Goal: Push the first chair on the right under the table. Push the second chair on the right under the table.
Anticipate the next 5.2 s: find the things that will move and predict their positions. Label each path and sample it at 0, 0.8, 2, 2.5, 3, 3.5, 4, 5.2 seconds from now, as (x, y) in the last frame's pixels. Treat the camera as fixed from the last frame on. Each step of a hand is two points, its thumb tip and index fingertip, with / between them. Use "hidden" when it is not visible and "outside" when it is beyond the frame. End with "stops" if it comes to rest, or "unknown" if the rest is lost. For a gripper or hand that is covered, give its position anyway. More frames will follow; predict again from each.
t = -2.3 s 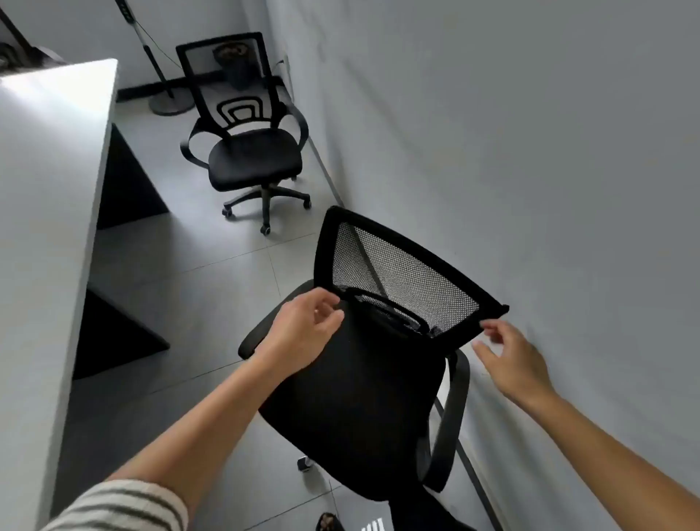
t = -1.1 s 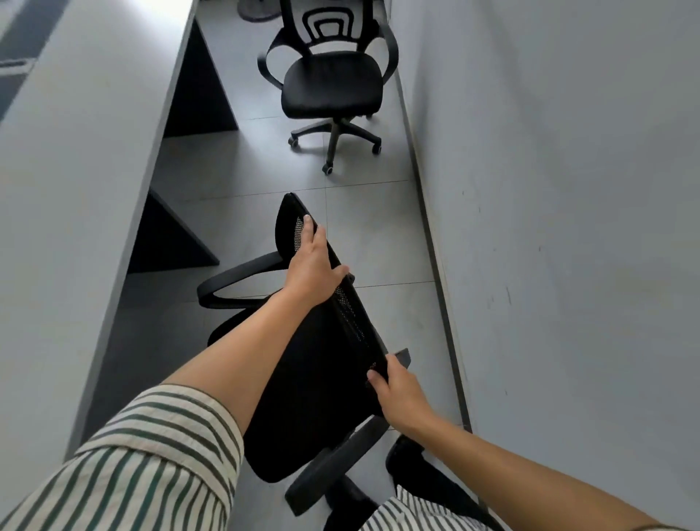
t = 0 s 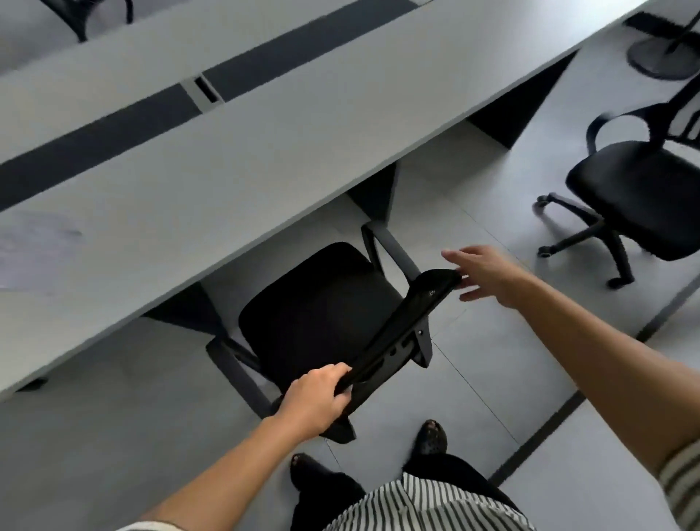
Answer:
black mesh office chair with chrome base: (339, 328) (312, 292) (290, 237) (278, 272) (266, 253) (268, 250) (274, 248) (458, 125)
left hand: (351, 385)/(355, 375) (299, 329)/(300, 323) (275, 276)/(255, 271) (217, 324)/(216, 342) (210, 298)/(211, 297) (216, 290)/(218, 292) (221, 304)/(225, 302) (555, 138)/(556, 137)
right hand: (441, 253)/(444, 266) (406, 231)/(407, 233) (334, 177)/(337, 183) (313, 174)/(320, 168) (275, 190)/(301, 204) (272, 192)/(302, 203) (286, 193)/(304, 199) (687, 224)/(689, 220)

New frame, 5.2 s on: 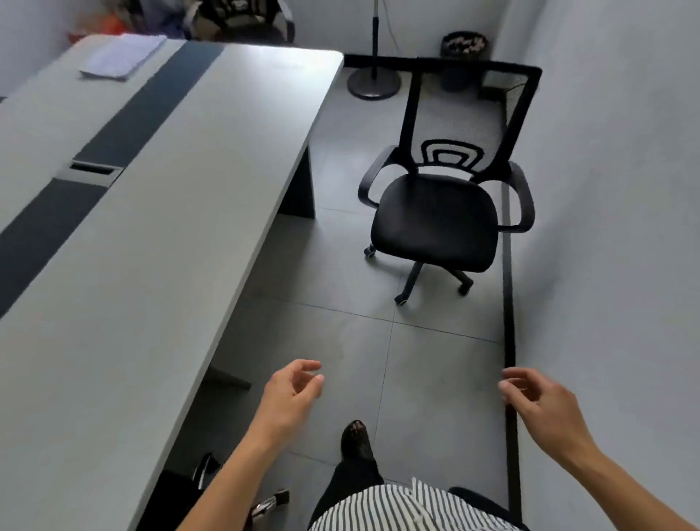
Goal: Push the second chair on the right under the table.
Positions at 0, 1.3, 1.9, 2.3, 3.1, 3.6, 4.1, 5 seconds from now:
black mesh office chair: (443, 197) (452, 142) (446, 174) (445, 181) (470, 191) (466, 180) (405, 185) (355, 171)
left hand: (323, 377)/(325, 365) (384, 151)/(381, 153) (369, 187)/(368, 165) (398, 183)/(396, 177) (471, 244)/(460, 249) (436, 242)/(430, 249) (367, 262)/(356, 258) (390, 212)/(373, 198)
right hand: (500, 386)/(499, 378) (519, 187)/(525, 192) (514, 208)/(527, 210) (492, 237)/(508, 236) (554, 137)/(554, 135) (551, 158)/(556, 160) (467, 170)/(472, 171) (389, 124)/(389, 123)

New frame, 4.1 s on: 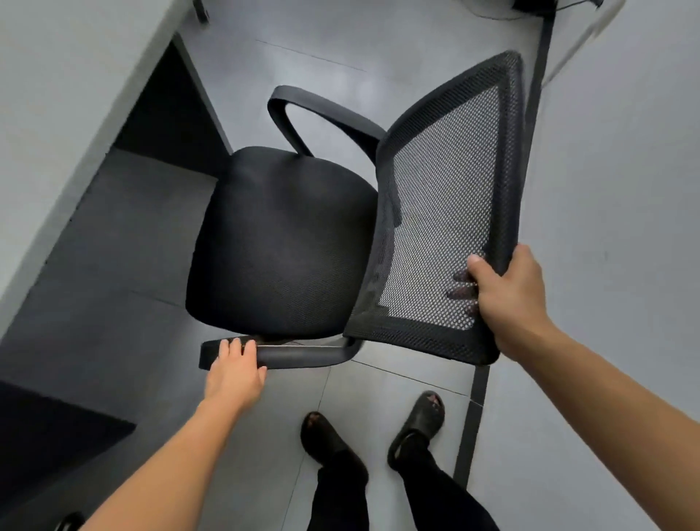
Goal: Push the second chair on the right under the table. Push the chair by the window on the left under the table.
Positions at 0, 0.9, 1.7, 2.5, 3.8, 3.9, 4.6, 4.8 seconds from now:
black mesh office chair: (345, 235) (214, 227) (84, 302) (49, 311) hidden hidden hidden hidden
left hand: (264, 362)/(250, 341) (280, 346)/(252, 296) (100, 386)/(92, 394) (75, 372)/(76, 364) outside outside outside outside
right hand: (473, 252)/(483, 252) (310, 104)/(321, 91) (142, 170)/(196, 183) (169, 200)/(182, 197) outside outside outside outside

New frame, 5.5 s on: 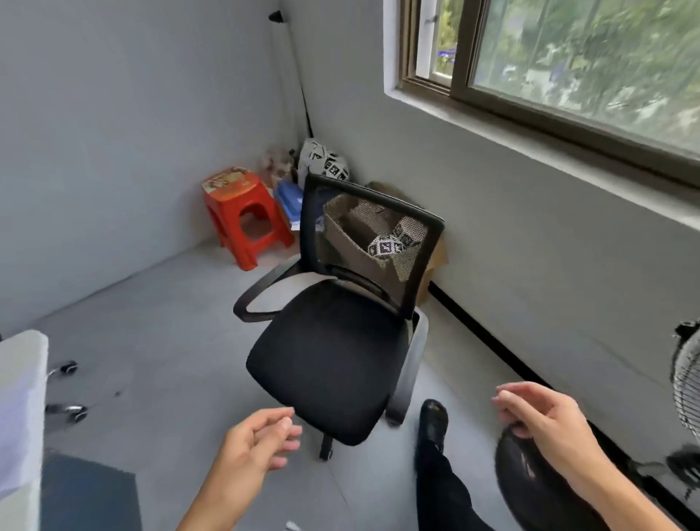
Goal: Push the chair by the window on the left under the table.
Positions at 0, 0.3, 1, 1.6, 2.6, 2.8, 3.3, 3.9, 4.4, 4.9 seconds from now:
black mesh office chair: (341, 323) (341, 323) (348, 312) (312, 355) (242, 431) (246, 433) (251, 490) outside outside outside
left hand: (285, 424)/(297, 416) (323, 280)/(330, 276) (370, 189)/(365, 184) (316, 239)/(311, 231) (249, 307)/(204, 306) (267, 319)/(219, 315) (304, 439)/(282, 459) outside outside outside
right hand: (500, 399)/(494, 400) (446, 248)/(441, 248) (402, 222)/(416, 214) (356, 267)/(372, 262) (292, 257)/(307, 264) (232, 254)/(243, 259) (211, 334)/(208, 335) (208, 407)/(203, 414) (140, 409)/(129, 418) (90, 396)/(88, 412)

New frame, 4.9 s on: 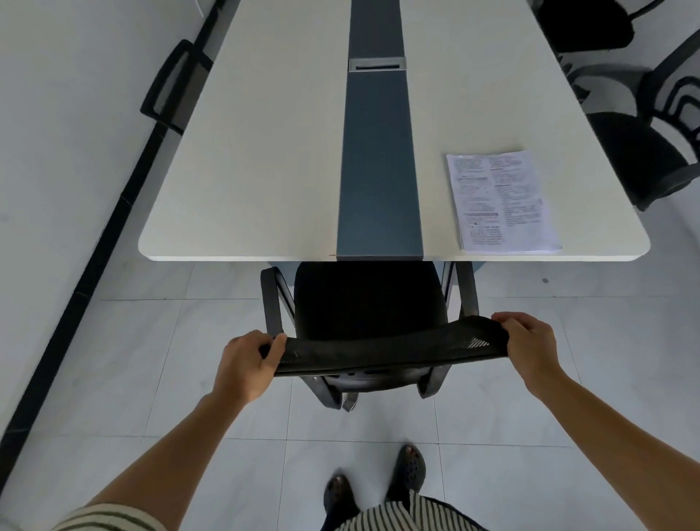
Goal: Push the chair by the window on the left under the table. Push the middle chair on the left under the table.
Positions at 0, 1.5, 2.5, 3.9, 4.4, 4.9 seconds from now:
black mesh office chair: (370, 326) (460, 272) stops
mesh office chair with gray armrests: (645, 142) (645, 142) (645, 142) (655, 134) (660, 135) (647, 148)
left hand: (281, 333)/(271, 361) (694, 331)/outside outside outside outside outside
right hand: (507, 322)/(489, 317) outside outside outside outside outside

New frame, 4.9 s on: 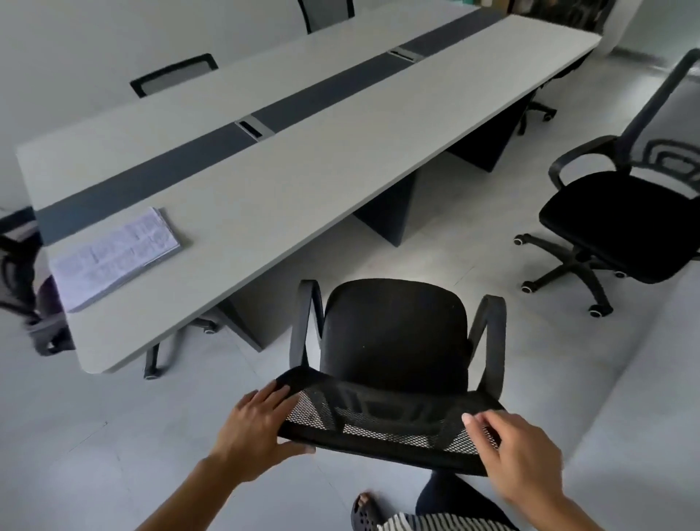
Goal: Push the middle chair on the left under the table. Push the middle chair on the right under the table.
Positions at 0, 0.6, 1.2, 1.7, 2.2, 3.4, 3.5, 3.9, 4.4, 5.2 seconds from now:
mesh office chair with gray armrests: (394, 367) (365, 311) (347, 276) (356, 265) (348, 269) (326, 269) (326, 269) (326, 269) hidden hidden
black mesh office chair with white-rimmed casters: (634, 208) (634, 208) (634, 208) (634, 208) (634, 208) (634, 208) (634, 208) (634, 208) (634, 208) (664, 179)
left hand: (314, 446)/(295, 409) (311, 333)/(288, 323) (308, 260)/(285, 258) (303, 213)/(294, 243) (309, 219)/(304, 236) (384, 236)/(380, 233) (402, 231)/(399, 227) (510, 187)/(520, 173) (572, 140)/(586, 130) (599, 140)/(591, 141)
right hand: (470, 417)/(478, 438) (432, 294)/(438, 304) (401, 211)/(401, 215) (395, 173)/(400, 173) (389, 170)/(393, 179) (513, 209)/(513, 201) (547, 216)/(548, 206) (671, 210)/(677, 191) outside outside

